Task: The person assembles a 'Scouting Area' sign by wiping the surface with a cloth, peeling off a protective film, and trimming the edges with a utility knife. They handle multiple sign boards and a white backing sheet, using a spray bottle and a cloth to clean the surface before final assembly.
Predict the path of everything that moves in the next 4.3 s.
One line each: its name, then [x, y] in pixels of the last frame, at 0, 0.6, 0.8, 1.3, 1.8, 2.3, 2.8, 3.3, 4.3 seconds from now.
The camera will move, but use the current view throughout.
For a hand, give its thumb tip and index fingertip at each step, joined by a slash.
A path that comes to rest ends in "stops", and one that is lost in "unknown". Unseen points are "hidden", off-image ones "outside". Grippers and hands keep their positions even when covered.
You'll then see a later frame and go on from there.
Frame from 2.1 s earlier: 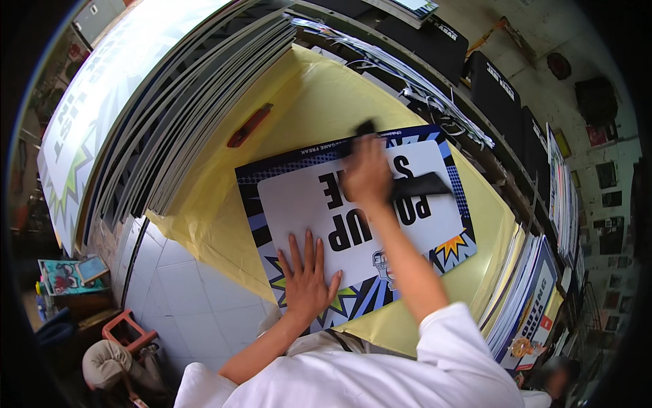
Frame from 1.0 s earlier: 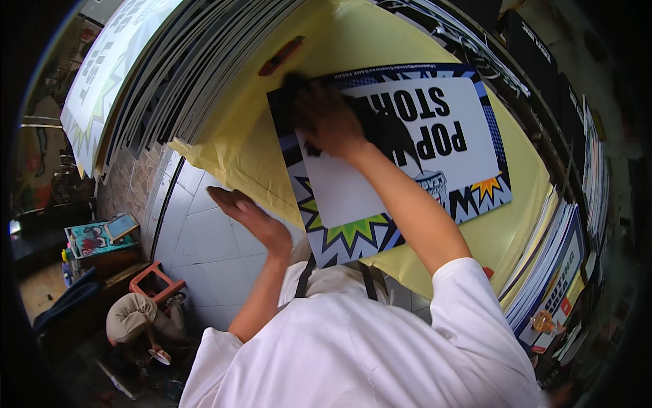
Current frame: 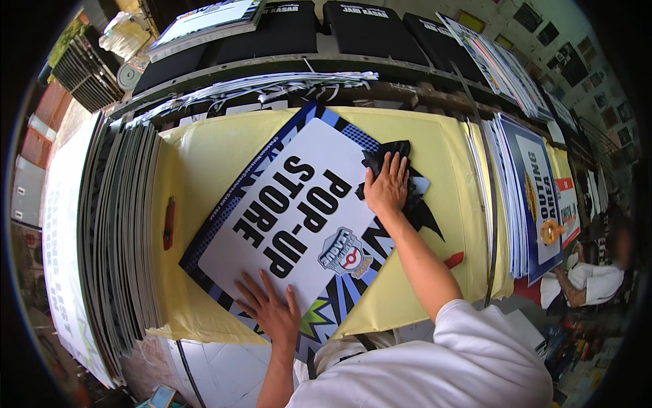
Pop-Up Store sign board: [304, 222] [300, 227] [300, 227] [300, 227] [288, 231] [298, 224] [305, 282] [65, 222] [54, 223]
black cloth: [397, 184] [335, 224] [331, 142] [301, 173] [395, 172] [458, 186] stops
left hand: [289, 289]/[260, 272] [292, 295]/[263, 279] [294, 295]/[265, 277] [295, 293]/[255, 283] [266, 294]/[224, 297] [297, 331]/[287, 327] [289, 377]/[282, 361] outside/[108, 393] [168, 274]/[160, 275]
right hand: [369, 171]/[388, 154] [294, 247]/[295, 214] [304, 136]/[314, 114] [260, 177]/[263, 151] [376, 178]/[377, 157] [436, 175]/[453, 154] [416, 266]/[430, 241] [420, 265]/[427, 250] [422, 264]/[449, 238]

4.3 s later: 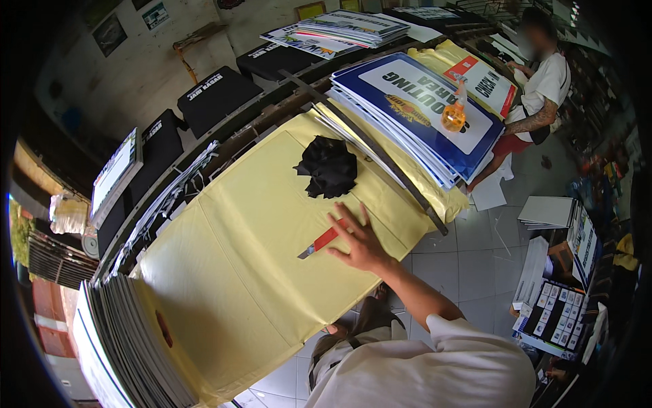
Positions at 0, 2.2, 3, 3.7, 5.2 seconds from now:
orange spray bottle: [454, 112] [496, 211] [489, 213] [484, 222] [476, 186]
Scouting Area sign board: [420, 104] [429, 117] [428, 116] [428, 107] [440, 84]
left hand: [181, 361]/[177, 365] [408, 162]/[392, 170] [399, 159]/[386, 170] [397, 127]/[396, 138] [435, 79]/[435, 83]
right hand: [327, 250]/[329, 215] [494, 207]/[499, 195] [485, 209]/[490, 195] [480, 215]/[483, 202] [460, 165]/[453, 152]

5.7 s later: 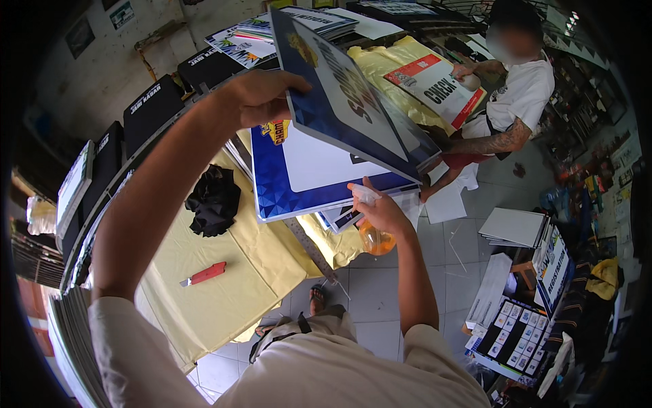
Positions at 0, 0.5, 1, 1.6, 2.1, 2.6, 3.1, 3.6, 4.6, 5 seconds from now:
orange spray bottle: [374, 228] [382, 225] [384, 227] [387, 227] [390, 225] [391, 224] [402, 221] [421, 197] stops
Scouting Area sign board: [346, 92] [390, 102] [382, 81] [425, 93] [430, 88] [429, 85] [435, 85] [428, 82] [475, 50] [289, 120]
Free Battle Area sign board: [321, 163] [330, 135] [328, 134] [337, 133] [340, 127] [343, 126] [351, 129] [345, 129] [341, 130] [337, 126]
left hand: [309, 82]/[314, 89] [349, 27]/[350, 39] [355, 19]/[358, 26] [423, 13]/[420, 33] [424, 7]/[422, 27] outside/[426, 16] [431, 7]/[432, 26] [422, 7]/[424, 28] outside unknown
right hand: [357, 202]/[351, 186] [352, 203]/[347, 184] [352, 204]/[349, 182] [352, 204]/[347, 184] [354, 205]/[345, 186] [354, 204]/[344, 187] [362, 202]/[354, 181] [395, 181]/[386, 165] [391, 180]/[380, 167] [391, 178]/[386, 171]

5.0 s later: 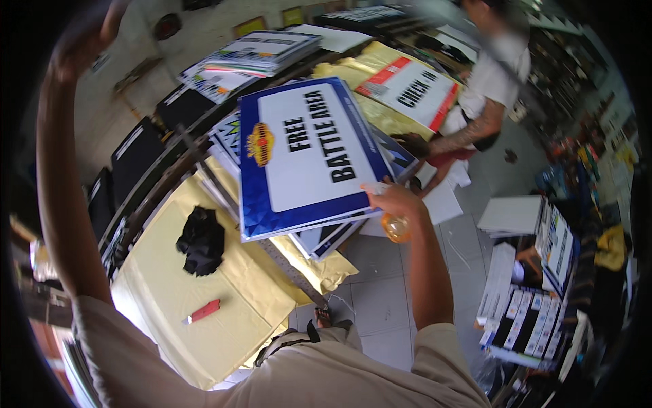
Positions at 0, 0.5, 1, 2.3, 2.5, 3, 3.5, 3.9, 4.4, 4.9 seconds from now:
black cloth: [202, 241] [202, 241] [202, 241] [202, 241] [202, 241] [202, 241] [202, 241] [202, 241] [219, 227] [158, 322]
red utility knife with exposed blade: [203, 312] [203, 312] [203, 312] [203, 312] [203, 312] [203, 312] [198, 315] [167, 247] [158, 255] [158, 255]
orange spray bottle: [393, 219] [398, 245] [239, 372] [193, 342] [219, 364] [244, 274] [229, 280] stops
Scouting Area sign board: [259, 155] [141, 282] [162, 334] [156, 338] [156, 339] [145, 341] [149, 342] [146, 346] [141, 351] [141, 351]
Free Battle Area sign board: [311, 151] [305, 153] [295, 151] stops
right hand: [369, 197]/[365, 189] [383, 221]/[382, 198] [215, 362]/[212, 344] [164, 337]/[170, 326] [190, 355]/[194, 344] [229, 258]/[242, 234] [208, 318]/[195, 306] [174, 245]/[182, 236] [198, 222]/[204, 209] [148, 319]/[144, 312]

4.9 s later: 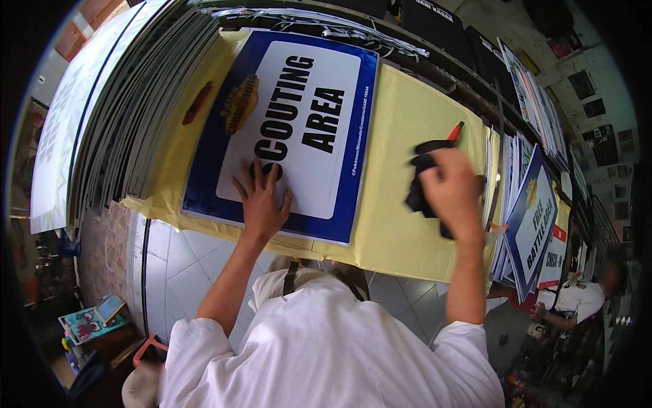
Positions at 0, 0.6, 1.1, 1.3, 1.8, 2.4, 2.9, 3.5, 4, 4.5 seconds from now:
black cloth: [433, 186] [396, 202] [387, 199] [390, 193] [396, 194] [392, 192] [393, 193] [386, 192] [393, 196] [388, 207]
left hand: [290, 190]/[275, 163] [301, 193]/[294, 167] stops
right hand: [432, 170]/[433, 159] [341, 198]/[341, 186] [331, 199]/[329, 188] [336, 188]/[335, 178] [341, 192]/[342, 184] [340, 194]/[340, 187] [341, 185]/[344, 178] [337, 190]/[337, 183] [341, 198]/[341, 189] [340, 220]/[337, 209]

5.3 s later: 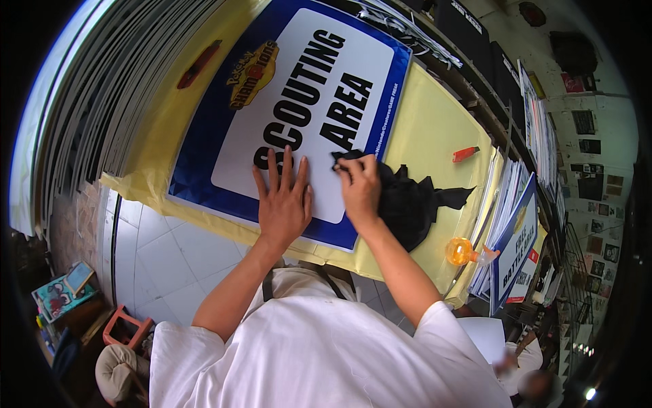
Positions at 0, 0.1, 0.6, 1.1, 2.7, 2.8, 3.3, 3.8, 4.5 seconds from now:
black cloth: [402, 201] [398, 203] [410, 196] [411, 198] [414, 187] [411, 181] [412, 176] [413, 142] [380, 182]
right hand: [346, 179]/[348, 172] [334, 178]/[336, 170] [358, 155]/[360, 151] [361, 157]/[363, 154] [362, 134]/[365, 130] [360, 122]/[363, 119] [352, 141]/[353, 137] [358, 105]/[359, 102] [308, 192]/[310, 190]

